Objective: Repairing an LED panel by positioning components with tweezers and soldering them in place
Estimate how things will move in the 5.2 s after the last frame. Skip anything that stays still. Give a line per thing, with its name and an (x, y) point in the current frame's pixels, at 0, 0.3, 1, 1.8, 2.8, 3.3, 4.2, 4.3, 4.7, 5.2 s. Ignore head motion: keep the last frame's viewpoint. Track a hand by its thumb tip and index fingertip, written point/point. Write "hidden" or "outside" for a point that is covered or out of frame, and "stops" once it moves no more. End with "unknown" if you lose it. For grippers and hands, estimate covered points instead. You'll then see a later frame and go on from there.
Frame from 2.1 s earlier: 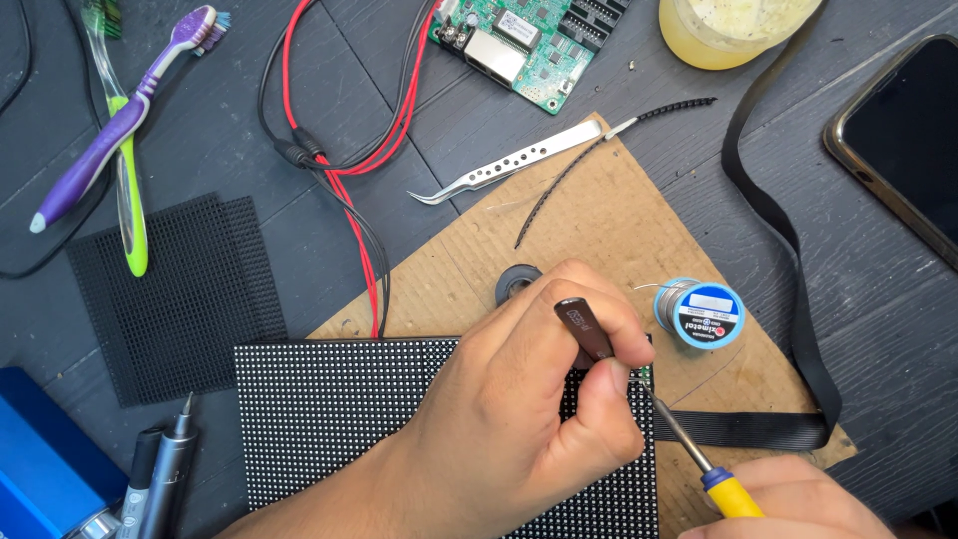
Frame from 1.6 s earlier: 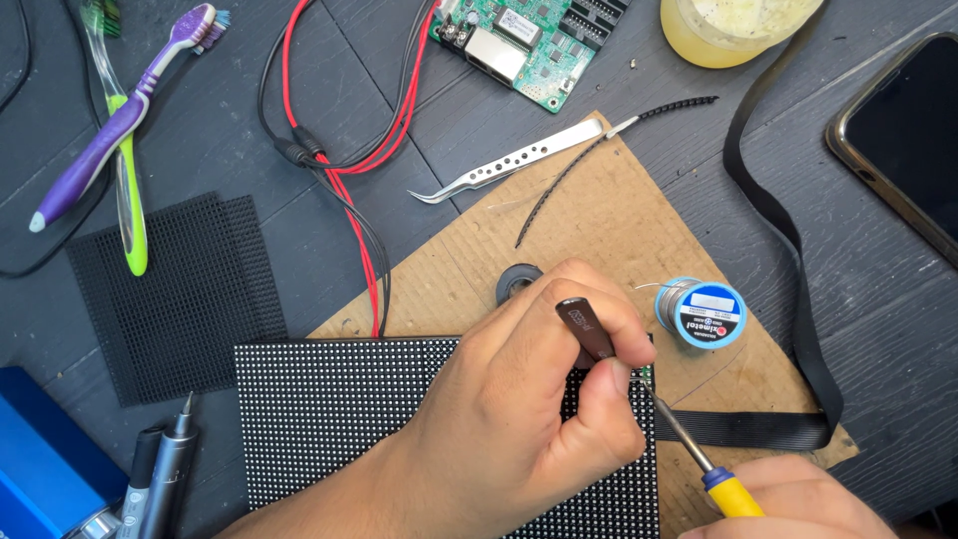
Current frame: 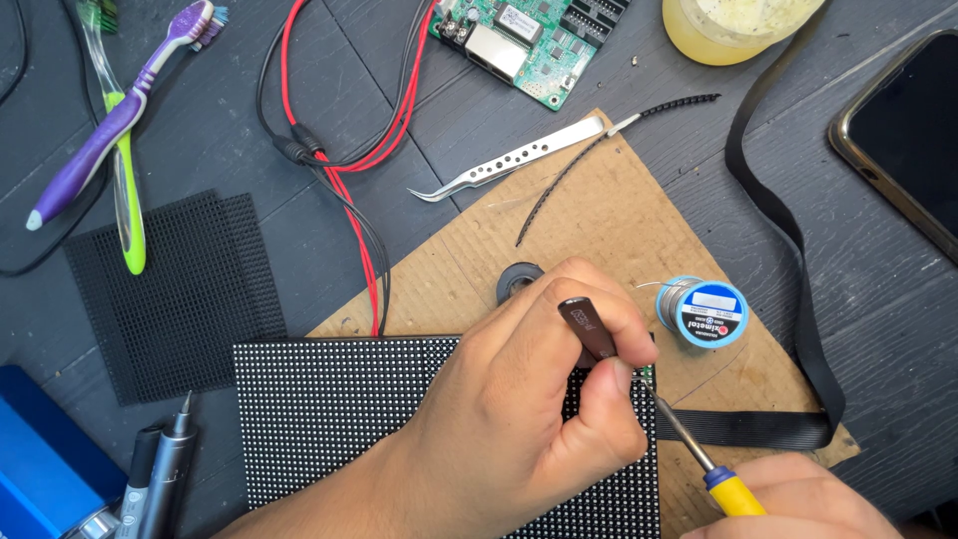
dark curved tweezers: (596, 337) (595, 338) (594, 338) (599, 345) (601, 345) (605, 349) stops
yellow-handled soldering iron: (721, 481) (721, 481) (732, 490) (733, 498) (727, 501) (715, 496) stops
left hand: (610, 366)/(632, 347) (611, 366)/(633, 348) (608, 368)/(630, 350) (614, 367)/(635, 356) (619, 371)/(651, 358) (629, 376)/(657, 359) (630, 376)/(661, 364) (632, 374)/(664, 361) stops
right hand: outside/(696, 536) outside/(694, 536) outside outside outside outside/(727, 536) outside outside outside/(727, 532) outside/(730, 535)

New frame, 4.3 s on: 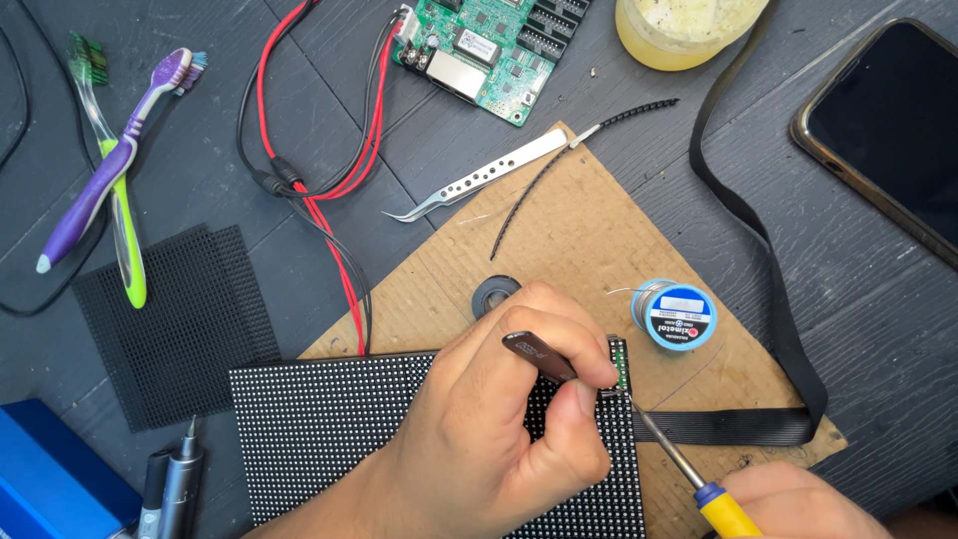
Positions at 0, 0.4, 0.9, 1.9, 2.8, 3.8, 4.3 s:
right hand: outside outside/(726, 528) outside/(729, 531) outside/(732, 525) outside/(731, 533) stops

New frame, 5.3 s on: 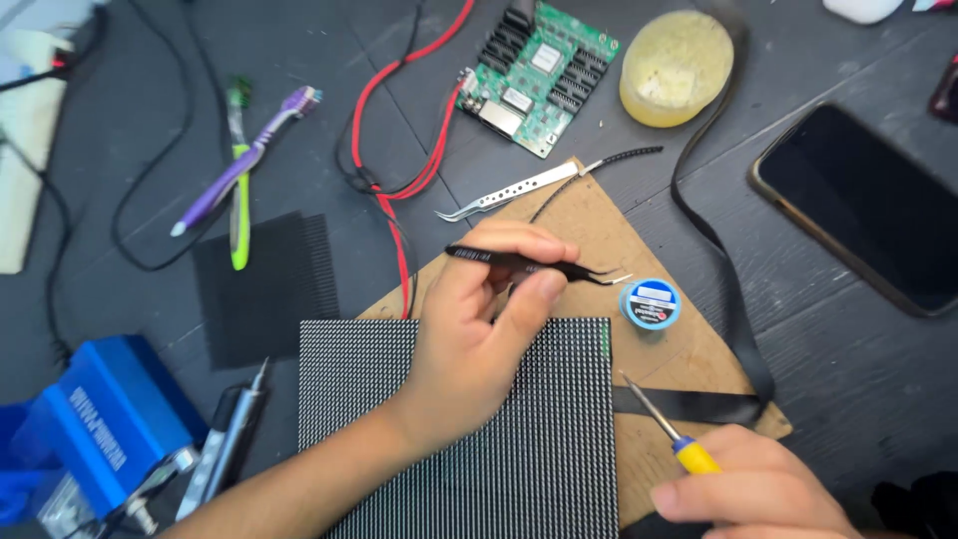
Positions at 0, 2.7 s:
yellow-handled soldering iron: (684, 446) outside
left hand: (547, 275)/(554, 250) outside
right hand: outside/(710, 530) outside

